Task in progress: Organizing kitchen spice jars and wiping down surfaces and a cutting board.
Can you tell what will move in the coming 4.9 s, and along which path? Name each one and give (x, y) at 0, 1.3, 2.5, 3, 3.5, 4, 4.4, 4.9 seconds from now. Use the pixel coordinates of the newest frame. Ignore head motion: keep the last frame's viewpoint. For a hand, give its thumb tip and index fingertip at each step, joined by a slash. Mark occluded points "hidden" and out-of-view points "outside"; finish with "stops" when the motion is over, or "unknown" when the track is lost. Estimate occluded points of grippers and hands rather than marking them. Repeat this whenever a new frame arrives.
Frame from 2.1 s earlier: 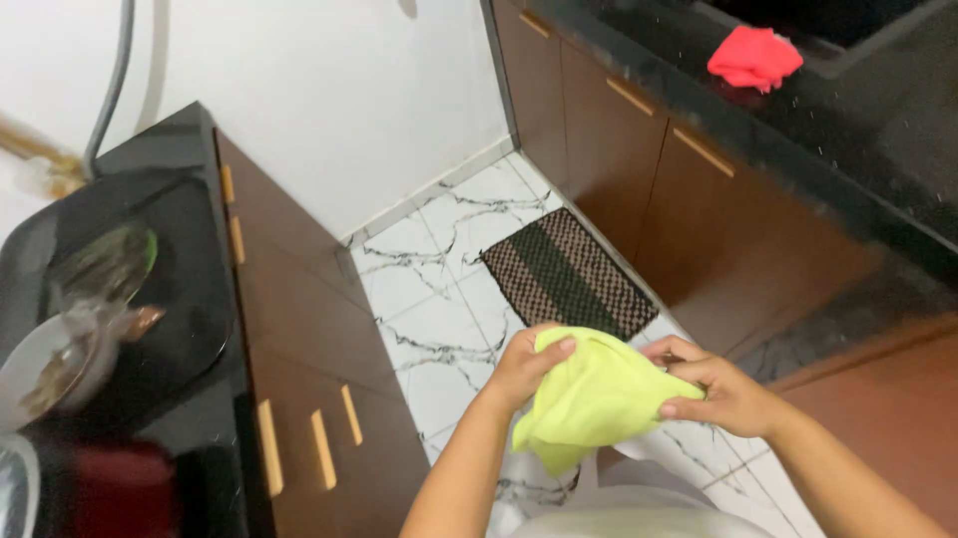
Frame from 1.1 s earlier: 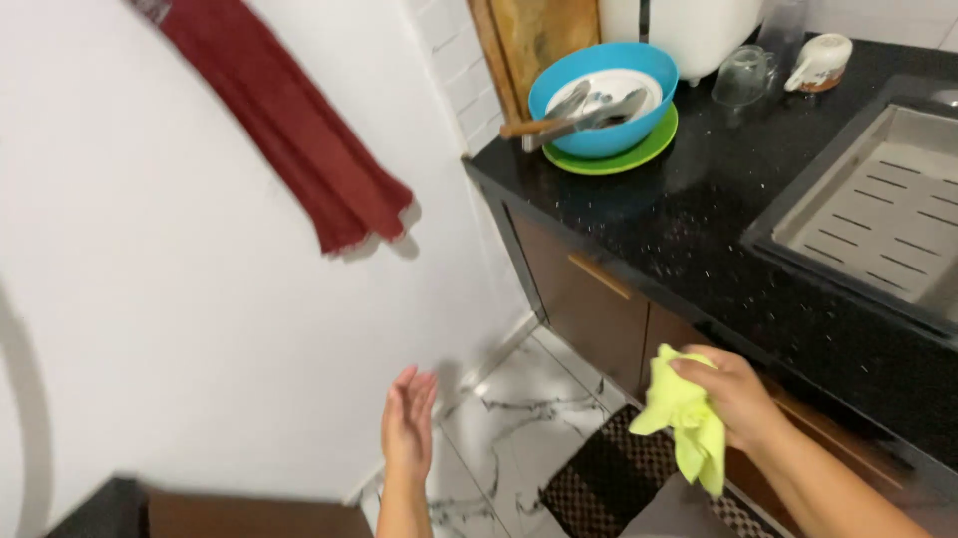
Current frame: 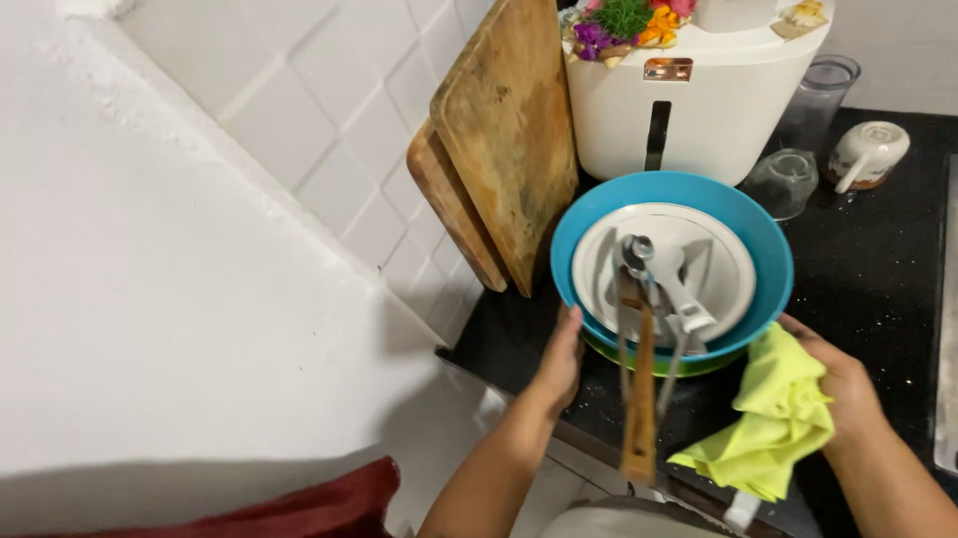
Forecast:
yellow-green cloth: (771, 414) hidden outside outside outside outside outside outside
stained wooden cutting board with hole: (512, 134) (452, 58) (827, 305) (890, 368) (893, 368) (915, 372) (904, 383) (909, 398)
blue bowl of dishes and utensils on a green plate: (669, 272) (778, 174) stops
left hand: (573, 308)/(583, 288) (404, 22)/outside (581, 432)/(542, 377) (735, 393)/(727, 384) (741, 392)/(732, 383) (775, 418)/(744, 380) (770, 421)/(740, 381) (772, 431)/(740, 389)

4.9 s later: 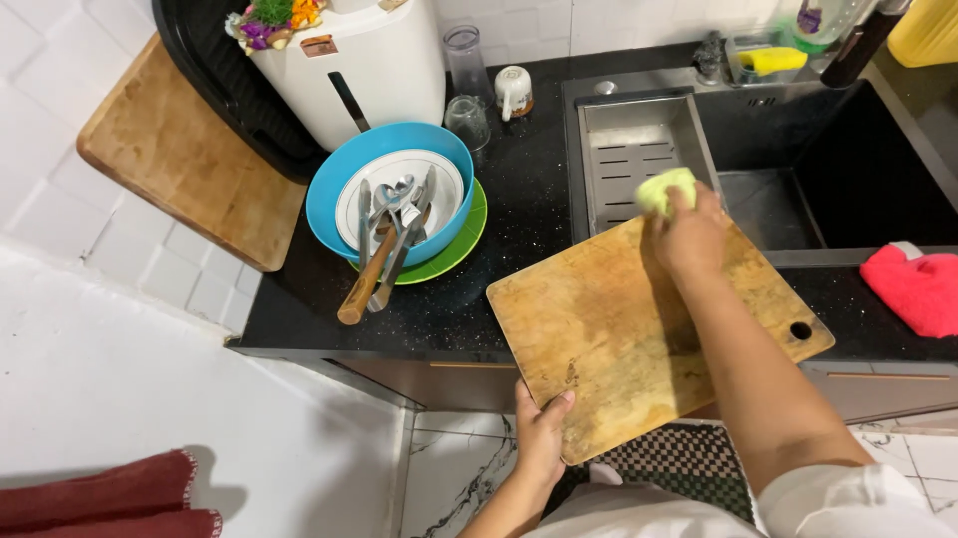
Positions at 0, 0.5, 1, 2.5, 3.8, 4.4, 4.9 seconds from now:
yellow-green cloth: (668, 193) (698, 193) (727, 224) (725, 195) (540, 282) (582, 254) (667, 196)
stained wooden cutting board with hole: (647, 329) (644, 324) (630, 309) (636, 311) (686, 217) (670, 236) (619, 256)
left hand: (569, 393)/(545, 366) (524, 379)/(540, 360) (520, 372)/(545, 354) (521, 356)/(542, 343) (553, 348)/(538, 321) (541, 344)/(528, 315) (537, 341)/(518, 301)
right hand: (639, 218)/(661, 201) (678, 215)/(694, 206) (698, 275)/(730, 262) (693, 240)/(716, 243) (602, 243)/(650, 180) (605, 257)/(629, 219) (716, 186)/(722, 136)

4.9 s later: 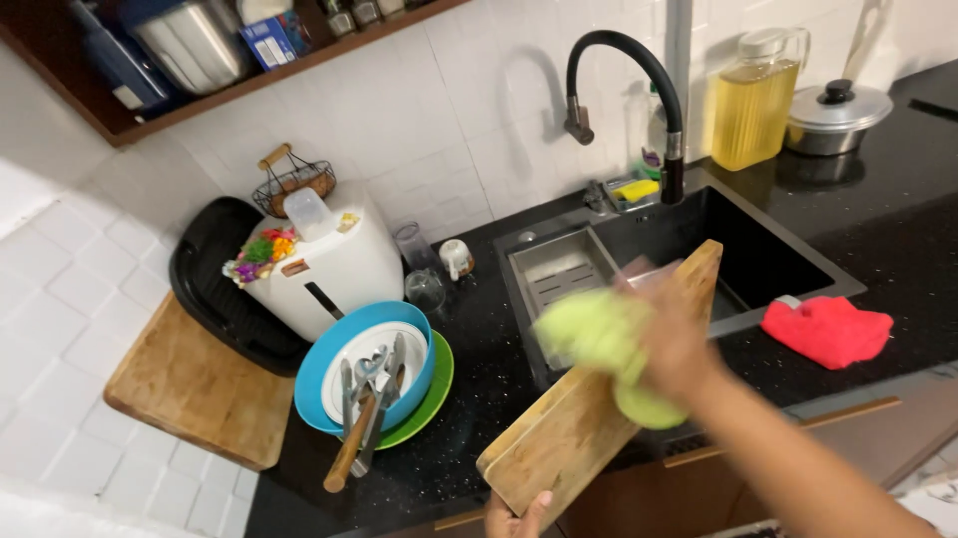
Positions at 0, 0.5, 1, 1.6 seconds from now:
yellow-green cloth: (602, 341) (738, 253) (527, 339) (689, 258)
stained wooden cutting board with hole: (599, 396) (607, 408) (675, 292) (594, 353)
left hand: (543, 494)/(519, 454) (546, 501)/(519, 454) (548, 463)/(510, 395) (548, 391)/(540, 375)
right hand: (633, 328)/(626, 293) (746, 235)/(746, 213) (540, 363)/(564, 303) (679, 229)/(719, 192)

